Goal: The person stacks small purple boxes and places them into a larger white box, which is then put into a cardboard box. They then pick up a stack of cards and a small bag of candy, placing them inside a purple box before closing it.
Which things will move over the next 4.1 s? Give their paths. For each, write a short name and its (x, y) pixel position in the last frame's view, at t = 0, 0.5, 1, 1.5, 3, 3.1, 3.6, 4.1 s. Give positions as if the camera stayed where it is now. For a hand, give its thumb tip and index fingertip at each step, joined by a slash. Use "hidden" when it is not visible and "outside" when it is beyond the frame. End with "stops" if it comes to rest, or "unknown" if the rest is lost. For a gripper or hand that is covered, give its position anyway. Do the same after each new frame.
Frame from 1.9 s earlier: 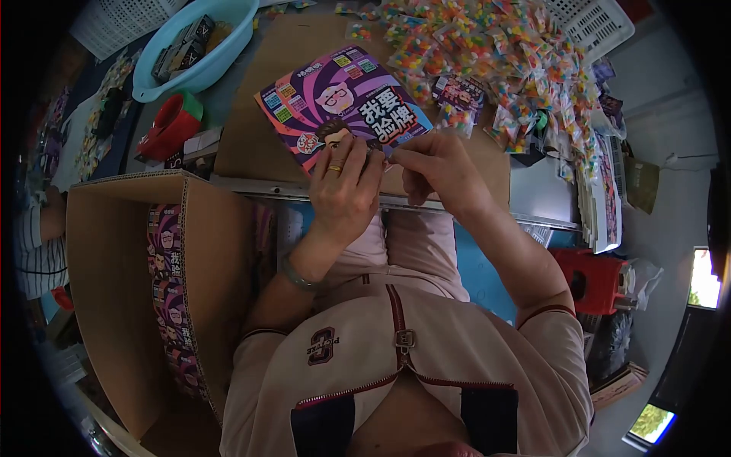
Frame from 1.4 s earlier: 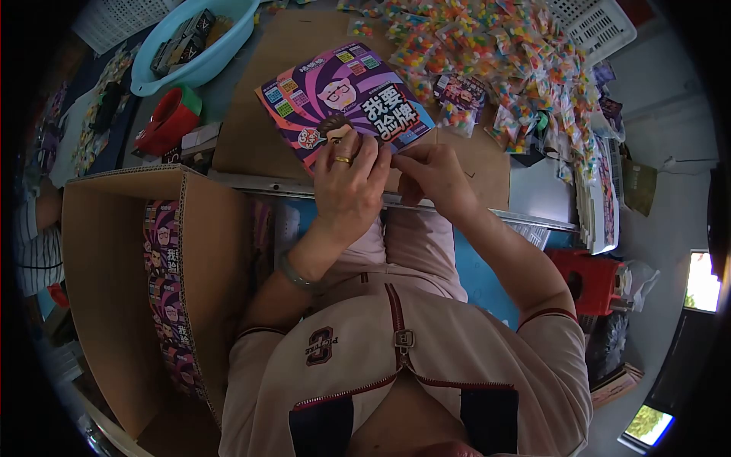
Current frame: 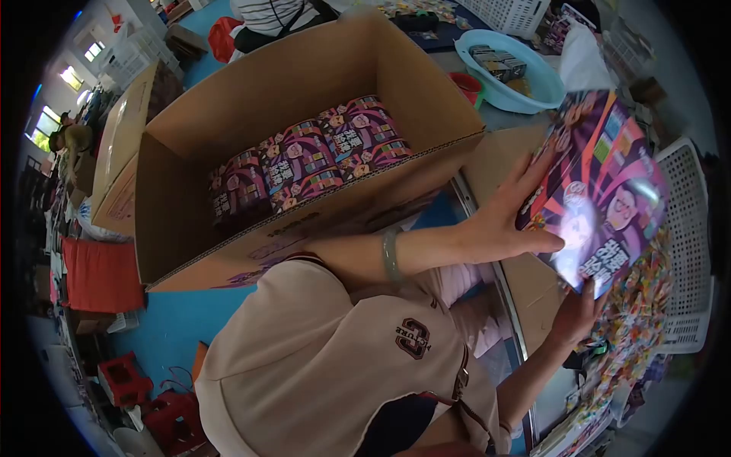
large purple display box: (596, 194) (313, 82) (269, 133) (240, 209) (255, 197) (253, 197) (248, 196) (246, 199)
left hand: (552, 248)/(548, 144) (268, 56)/(280, 23) (240, 113)/(252, 113) (204, 183)/(209, 192) (276, 249)/(280, 217) (274, 250)/(278, 220) (274, 251)/(281, 236) (274, 250)/(280, 237)
right hand: (593, 280)/(607, 262) (533, 240)/(540, 212) (507, 235)/(508, 221) (509, 208)/(506, 198) (501, 226)/(499, 216) (498, 226)/(497, 215) (496, 231)/(499, 217) (391, 191)/(384, 184)

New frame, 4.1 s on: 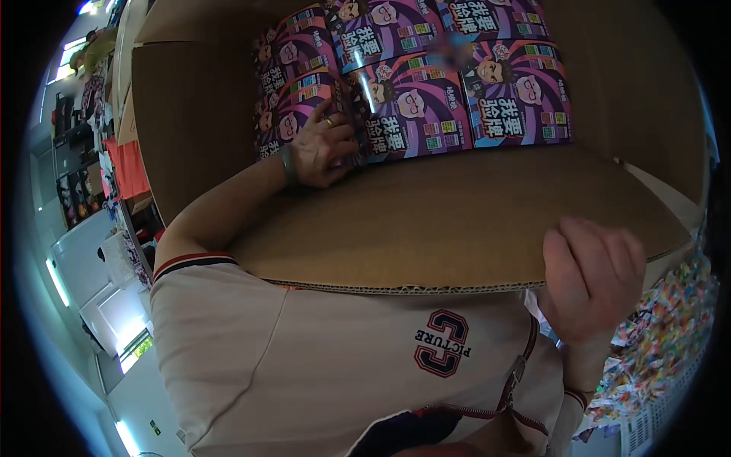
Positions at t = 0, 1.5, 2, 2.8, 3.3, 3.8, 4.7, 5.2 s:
large purple display box: (295, 112) (321, 120) (339, 86) stops
stack of black playing cards: hidden hidden hidden hidden hidden (663, 367) (626, 412) (674, 371)
yellow rubber band: hidden hidden hidden hidden hidden (671, 366) (630, 413) (647, 370)
left hand: (341, 168)/(350, 150) (370, 157)/(375, 115) outside unknown
right hand: (554, 246)/(551, 231) (551, 254)/(565, 247) (621, 291)/(650, 283) (622, 273)/(642, 254) (622, 277)/(644, 261) (653, 376)/(668, 365) (620, 425)/(626, 410) (644, 372)/(646, 378)

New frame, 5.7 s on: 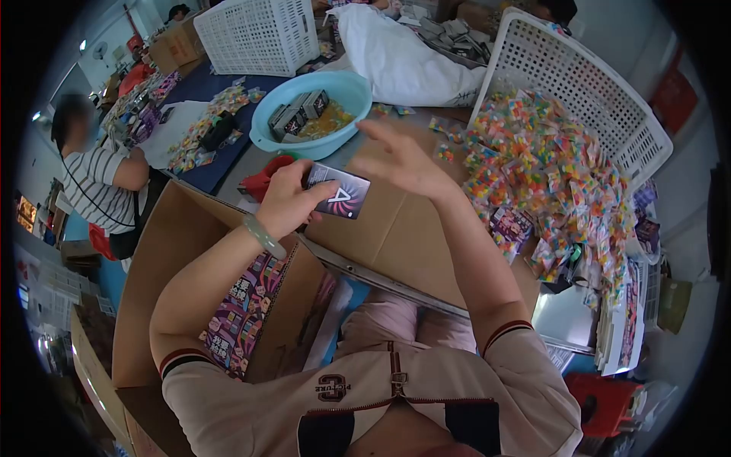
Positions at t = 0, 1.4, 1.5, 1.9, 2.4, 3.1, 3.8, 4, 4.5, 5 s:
stack of black playing cards: (337, 191) (440, 166) (440, 166) (433, 173) (436, 175) (433, 186) (436, 186) (436, 189) (430, 204) (431, 208)
left hand: (337, 184)/(327, 181) (426, 192)/(423, 190) (425, 191)/(423, 191) (433, 205)/(429, 184) (437, 212)/(435, 200) (433, 219)/(426, 203) (432, 236)/(417, 192) (429, 242)/(417, 198) (432, 256)/(430, 223) (426, 263)/(423, 231)
right hand: (358, 169)/(364, 121) (428, 180)/(441, 152) (428, 177)/(441, 150) (433, 165)/(448, 151) (432, 167)/(449, 153) (426, 179)/(443, 162) (423, 205)/(438, 183) (421, 214)/(433, 189) (430, 181)/(444, 164) (422, 203)/(433, 180)

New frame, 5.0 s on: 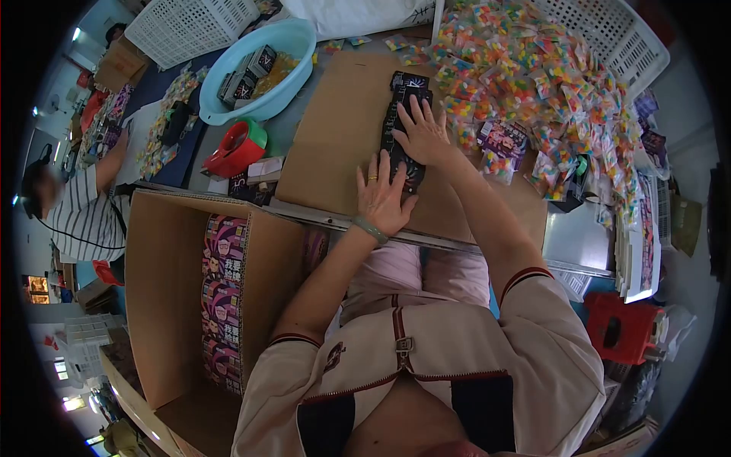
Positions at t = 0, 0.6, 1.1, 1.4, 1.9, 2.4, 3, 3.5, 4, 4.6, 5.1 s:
stack of flat purple boxes: (501, 139) (501, 139) (501, 139) (501, 139) (501, 139) (499, 142) (487, 151) (487, 167) (497, 165) stops
small purple box: hidden hidden hidden hidden hidden hidden hidden hidden (497, 191) (451, 219) (445, 230)
small bag of candy: (498, 166) (498, 166) (498, 166) (498, 166) (498, 166) (498, 166) (489, 178) (456, 137) hidden hidden hidden
left hand: (412, 198)/(400, 163) (407, 211)/(395, 178) (419, 213)/(409, 176) (417, 218)/(406, 181) (463, 219)/(456, 182) (495, 182)/(479, 145) (490, 193)/(484, 155) (460, 150)/(446, 123) (493, 206)/(476, 163) (433, 207)/(424, 178) (427, 219)/(417, 195)
right hand: (394, 132)/(402, 104) (391, 148)/(403, 119) (392, 134)/(400, 107) (395, 159)/(400, 132) (536, 136)/(539, 120) (520, 139)/(518, 130) (496, 148)/(504, 138) (494, 158)/(505, 140) (491, 184)/(496, 181) (462, 216)/(476, 199) (453, 223)/(471, 202)

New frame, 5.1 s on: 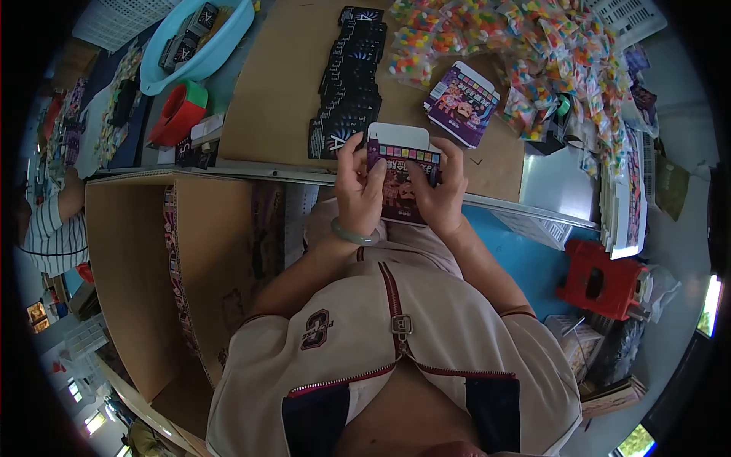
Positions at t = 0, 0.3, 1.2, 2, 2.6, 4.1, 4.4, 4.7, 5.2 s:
small purple box: (400, 174) (391, 173) (383, 187) (384, 244) (388, 246) (264, 155) (271, 170) (273, 169) (277, 172)
small bag of candy: hidden hidden hidden hidden hidden (401, 66) (400, 69) (343, 101) (324, 143)
left hand: (379, 161)/(365, 135) (369, 157)/(362, 130) (355, 172)/(359, 149) (361, 216)/(361, 209) (371, 221)/(378, 219) (300, 153)/(229, 149) (307, 169)/(235, 159) (308, 168)/(236, 159) (317, 168)/(242, 159)
right hand: (410, 165)/(430, 140) (403, 166)/(411, 152) (412, 173)/(428, 154) (408, 226)/(406, 220) (409, 228)/(402, 224) (412, 71)/(407, 60) (412, 81)/(411, 76) (359, 111)/(356, 101) (341, 160)/(347, 133)

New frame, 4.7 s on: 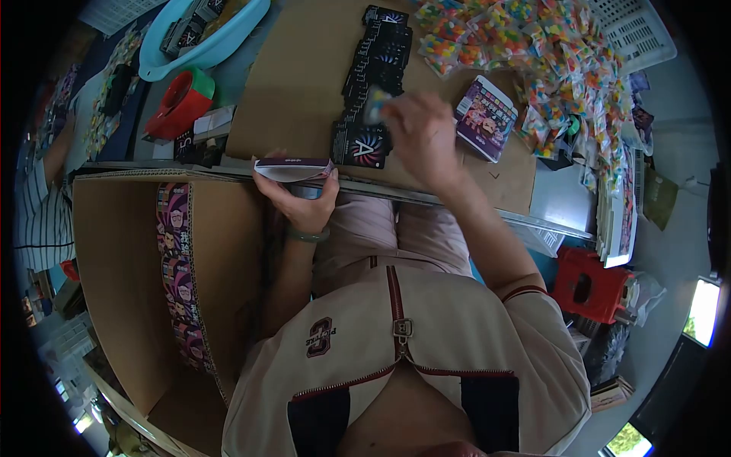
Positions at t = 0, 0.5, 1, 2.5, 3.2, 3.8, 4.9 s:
small purple box: (295, 174) (301, 177) (302, 177) (383, 173) (367, 175) (381, 175) (398, 182)
small bag of candy: (379, 106) (352, 149) (354, 154) hidden (374, 132) stops
small bag of candy: hidden hidden (369, 177) (384, 153) (439, 157) (434, 154) (394, 170)
few black playing cards: hidden (377, 152) (388, 141) (393, 156) (438, 128) (441, 137) hidden
left hand: (332, 174)/(254, 159) (343, 175)/(262, 161) (343, 175)/(262, 161) (389, 200)/(347, 139) (393, 195)/(337, 147) (404, 191)/(350, 147) (419, 185)/(375, 143)
right hand: (393, 119)/(391, 108) (367, 168)/(374, 140) (380, 156)/(385, 131) (390, 166)/(391, 138) (445, 150)/(458, 119) (439, 149)/(455, 128) (401, 170)/(397, 161)

